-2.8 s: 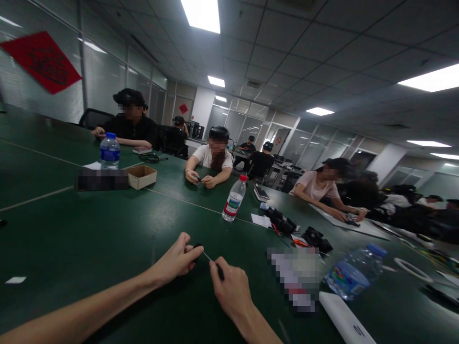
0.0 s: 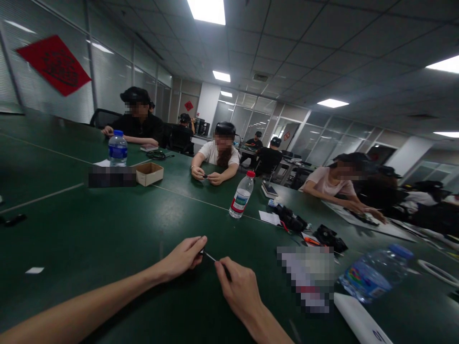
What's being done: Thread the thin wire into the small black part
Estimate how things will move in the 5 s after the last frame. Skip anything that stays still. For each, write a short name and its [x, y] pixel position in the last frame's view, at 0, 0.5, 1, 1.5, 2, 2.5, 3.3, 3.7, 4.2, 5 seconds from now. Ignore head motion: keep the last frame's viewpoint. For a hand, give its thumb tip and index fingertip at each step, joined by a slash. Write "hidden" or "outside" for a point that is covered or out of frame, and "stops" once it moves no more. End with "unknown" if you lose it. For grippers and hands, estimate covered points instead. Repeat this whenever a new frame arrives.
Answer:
small black-handled screwdriver: [218, 263] [218, 264] [222, 254] [218, 264] [217, 264] [224, 254] [219, 262] [218, 252] [221, 257] [215, 262]
small black plastic part: [201, 250] [201, 251] [209, 260] [201, 250] [201, 245] [209, 253] [202, 251] [220, 269] [206, 242] [200, 243]
left hand: [207, 238]/[202, 252] [206, 238]/[202, 253] [217, 258]/[209, 269] [206, 237]/[201, 255] [207, 238]/[203, 251] [218, 253]/[214, 267] [207, 237]/[203, 253] [232, 271]/[230, 283] [213, 242]/[208, 253] [205, 237]/[201, 252]
right hand: [218, 264]/[217, 271] [218, 263]/[218, 270] [223, 257]/[223, 265] [219, 264]/[219, 272] [218, 264]/[218, 272] [225, 254]/[223, 263] [217, 261]/[220, 272] [219, 256]/[220, 264] [221, 256]/[220, 266] [216, 261]/[216, 269]

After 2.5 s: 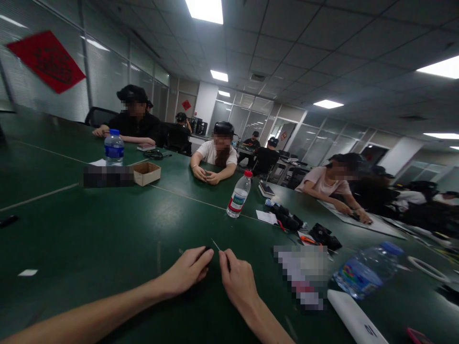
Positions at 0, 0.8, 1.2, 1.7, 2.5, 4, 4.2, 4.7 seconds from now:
small black-handled screwdriver: [221, 252] [216, 260] [215, 250] [219, 256] [213, 260] stops
small black plastic part: [207, 252] [199, 250] [217, 268] [203, 241] [197, 242] stops
left hand: [215, 251]/[212, 266] [204, 236]/[200, 252] [229, 269]/[227, 281] [210, 241]/[206, 252] [203, 236]/[198, 251] stops
right hand: [222, 252]/[220, 261] [214, 260]/[217, 270] [217, 255]/[218, 263] [219, 255]/[217, 265] [214, 260]/[214, 268] [213, 261]/[215, 261] [214, 260]/[216, 259] [213, 261]/[218, 262]

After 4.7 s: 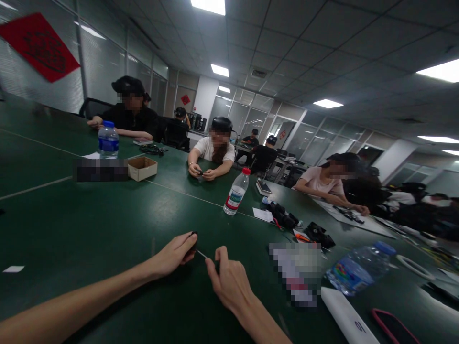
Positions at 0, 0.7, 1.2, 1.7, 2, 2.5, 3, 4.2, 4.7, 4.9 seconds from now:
small black-handled screwdriver: [210, 261] [209, 257] [210, 258] [210, 256] [210, 257] [211, 257] [220, 245] [212, 256] [214, 258] [221, 245]
small black plastic part: [194, 241] [194, 240] [193, 240] [193, 238] [193, 238] [194, 238] [196, 240] [194, 240] [196, 242] [206, 266]
left hand: [198, 234]/[195, 250] [197, 233]/[194, 249] [198, 232]/[193, 248] [198, 233]/[194, 248] [199, 232]/[194, 248] [199, 235]/[195, 246] [203, 239]/[198, 251] [199, 235]/[196, 251] [203, 240]/[200, 251] [210, 265]/[204, 269]
right hand: [210, 259]/[214, 260] [210, 256]/[215, 258] [210, 257]/[211, 265] [209, 256]/[211, 265] [209, 257]/[211, 265] [209, 256]/[213, 266] [219, 246]/[220, 258] [212, 256]/[216, 267] [213, 257]/[217, 266] [220, 248]/[221, 258]

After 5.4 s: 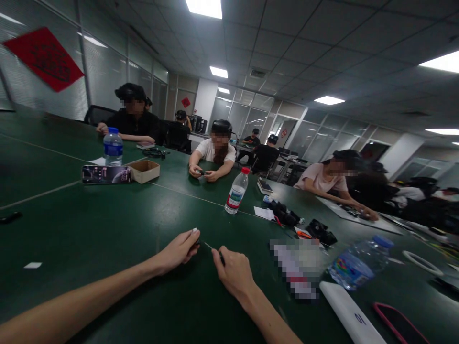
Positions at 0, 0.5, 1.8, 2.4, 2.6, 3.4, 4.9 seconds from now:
small black-handled screwdriver: [214, 250] [212, 251] [213, 252] [223, 238] [217, 245] [213, 255] [218, 250]
small black plastic part: [195, 236] [195, 236] [196, 237] [211, 266] [204, 250] [195, 250] [203, 246]
left hand: [200, 231]/[197, 245] [200, 232]/[197, 245] [202, 233]/[198, 245] [214, 264]/[208, 267] [211, 250]/[208, 262] [202, 239]/[189, 257] [204, 240]/[198, 236]
right hand: [215, 250]/[217, 261] [213, 252]/[217, 261] [213, 252]/[217, 260] [220, 242]/[221, 253] [218, 246]/[221, 255] [213, 254]/[218, 265] [218, 250]/[219, 259]

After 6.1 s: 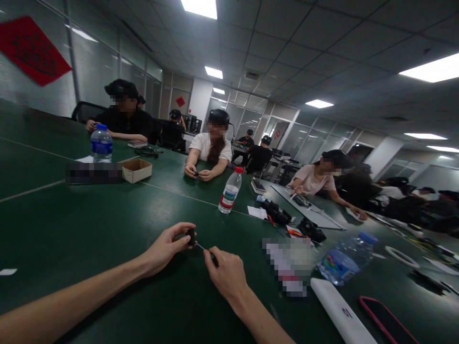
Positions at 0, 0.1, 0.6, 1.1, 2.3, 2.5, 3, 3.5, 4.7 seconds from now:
small black-handled screwdriver: [207, 251] [208, 251] [209, 252] [206, 253] [204, 253] [209, 242] [203, 254] stops
small black plastic part: [191, 236] [191, 237] [191, 236] [190, 237] [189, 239] [194, 245] [187, 242] stops
left hand: [192, 236]/[195, 227] [192, 237]/[195, 226] [192, 239]/[195, 227] [192, 239]/[195, 228] [193, 241]/[189, 234] [195, 250]/[191, 241] [191, 243]/[189, 236] [191, 245]/[189, 238] [190, 240]/[189, 232]

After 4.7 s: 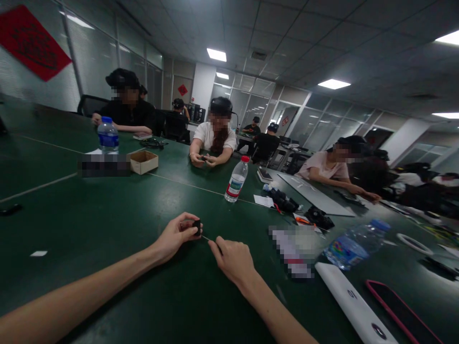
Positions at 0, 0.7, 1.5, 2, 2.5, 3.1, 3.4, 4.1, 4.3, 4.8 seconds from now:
small black-handled screwdriver: [212, 242] [211, 239] [213, 241] [213, 243] [213, 244] [209, 244] [206, 244] [242, 225] [241, 226] [225, 282]
small flat black cover: hidden hidden hidden hidden hidden hidden hidden [217, 267] [217, 267] [231, 285]
right hand: [211, 241]/[218, 247] [210, 243]/[210, 238] [213, 246]/[214, 243] [214, 241]/[217, 246] [215, 251]/[210, 239] [209, 246]/[214, 249] [207, 246]/[210, 253] [242, 225]/[237, 239] [239, 226]/[238, 240] [227, 310]/[232, 299]

